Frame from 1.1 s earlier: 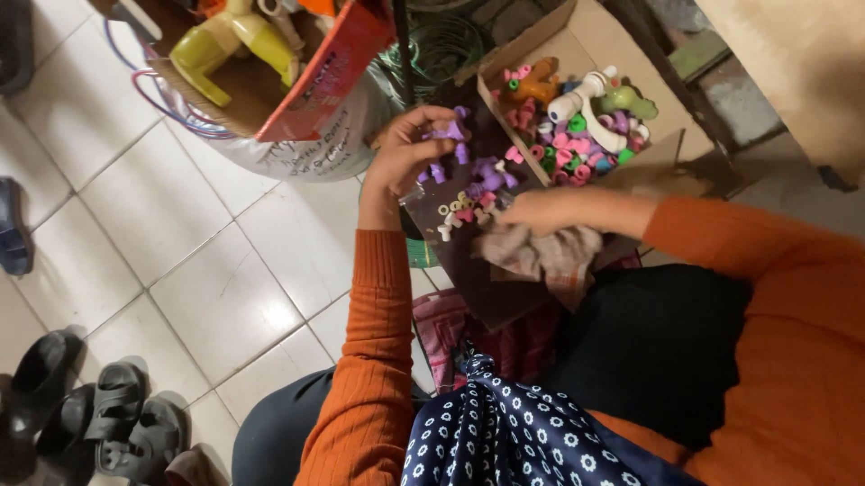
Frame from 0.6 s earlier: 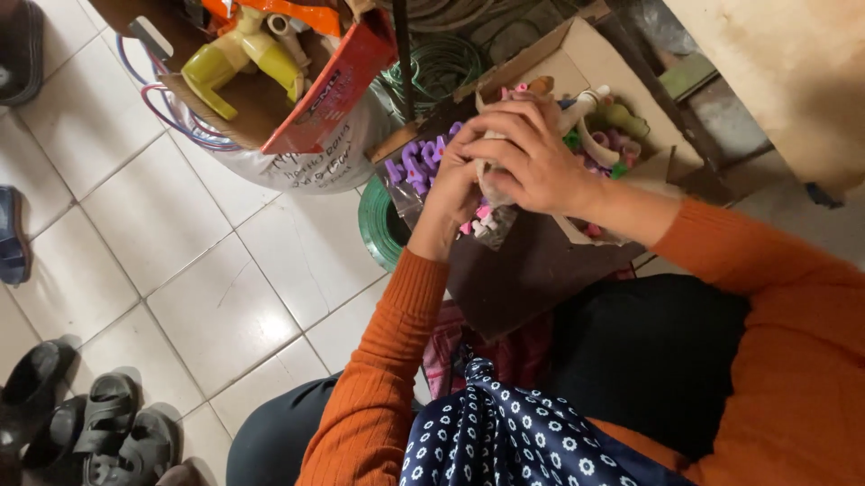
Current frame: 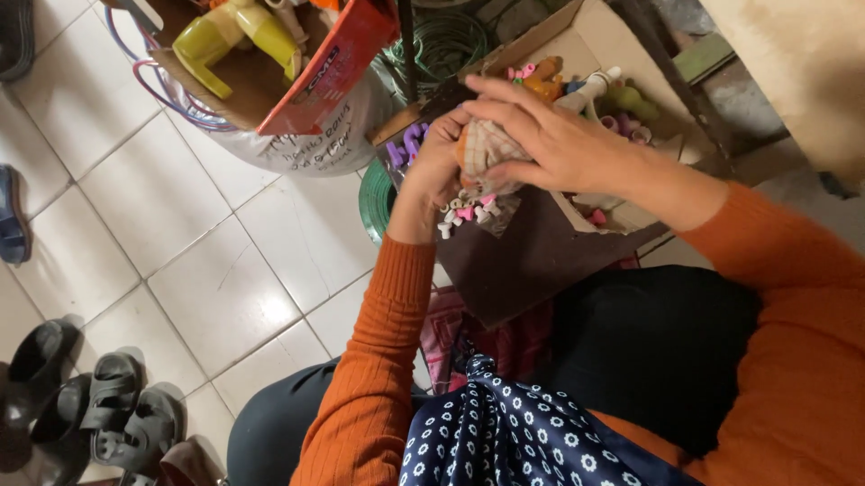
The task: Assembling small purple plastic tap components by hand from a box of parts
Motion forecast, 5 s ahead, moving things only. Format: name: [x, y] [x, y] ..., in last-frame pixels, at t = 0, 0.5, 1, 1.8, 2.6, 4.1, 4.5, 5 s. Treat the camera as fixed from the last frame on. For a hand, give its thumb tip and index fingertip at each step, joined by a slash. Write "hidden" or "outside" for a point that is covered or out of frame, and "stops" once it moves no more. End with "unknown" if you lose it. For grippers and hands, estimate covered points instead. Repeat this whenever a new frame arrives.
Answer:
beige checked cloth rag: [489, 151] [525, 253] [503, 252] stops
purple plastic tap body: [491, 174] [491, 174] [491, 174] [491, 174] [491, 174] [463, 159] [467, 151] [456, 164]
small purple tap spindle piece: hidden hidden [448, 113] [457, 145] [463, 149] [469, 106] [460, 111] [465, 118]
left hand: [502, 143]/[504, 109] [480, 221]/[470, 201] [457, 131]/[438, 129] [472, 153]/[458, 134] [477, 152]/[467, 135] [456, 132]/[468, 101] [458, 133]/[443, 93] [450, 137]/[446, 100]
right hand: [489, 178]/[467, 106] [514, 218]/[505, 198] [446, 193]/[444, 193] [476, 156]/[478, 142] [473, 145]/[480, 137] [477, 104]/[485, 96] [462, 106]/[473, 96] [470, 105]/[475, 94]

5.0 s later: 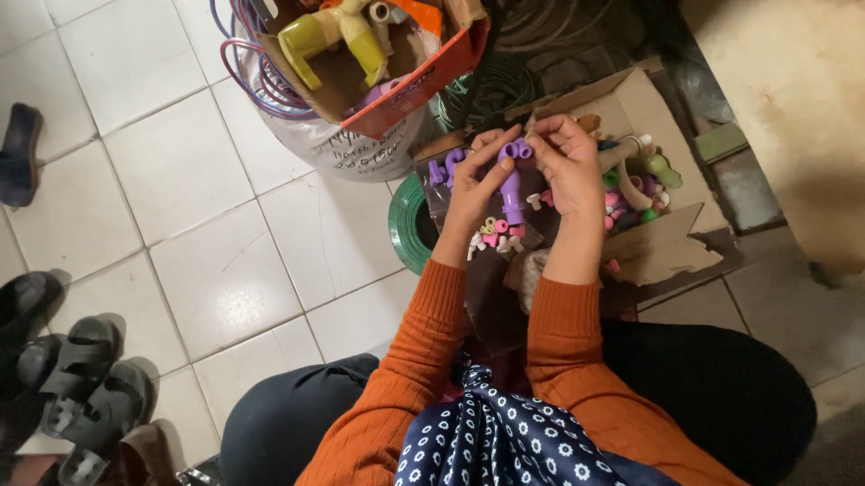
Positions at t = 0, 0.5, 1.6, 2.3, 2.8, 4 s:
purple plastic tap body: [511, 188] [526, 178] [509, 190] [503, 187] [506, 181] [540, 210]
small purple tap spindle piece: [523, 149] [526, 151] [524, 166] [529, 149] [502, 146] [554, 167]
left hand: [514, 162]/[515, 128] [513, 156]/[512, 128] [491, 158]/[491, 146] [492, 159]/[495, 148] [497, 152]/[499, 137] [541, 172]/[544, 153]
right hand: [530, 138]/[536, 130] [523, 136]/[528, 125] [509, 155]/[513, 143] [524, 160]/[518, 137] [504, 152]/[497, 138] [548, 171]/[535, 156]

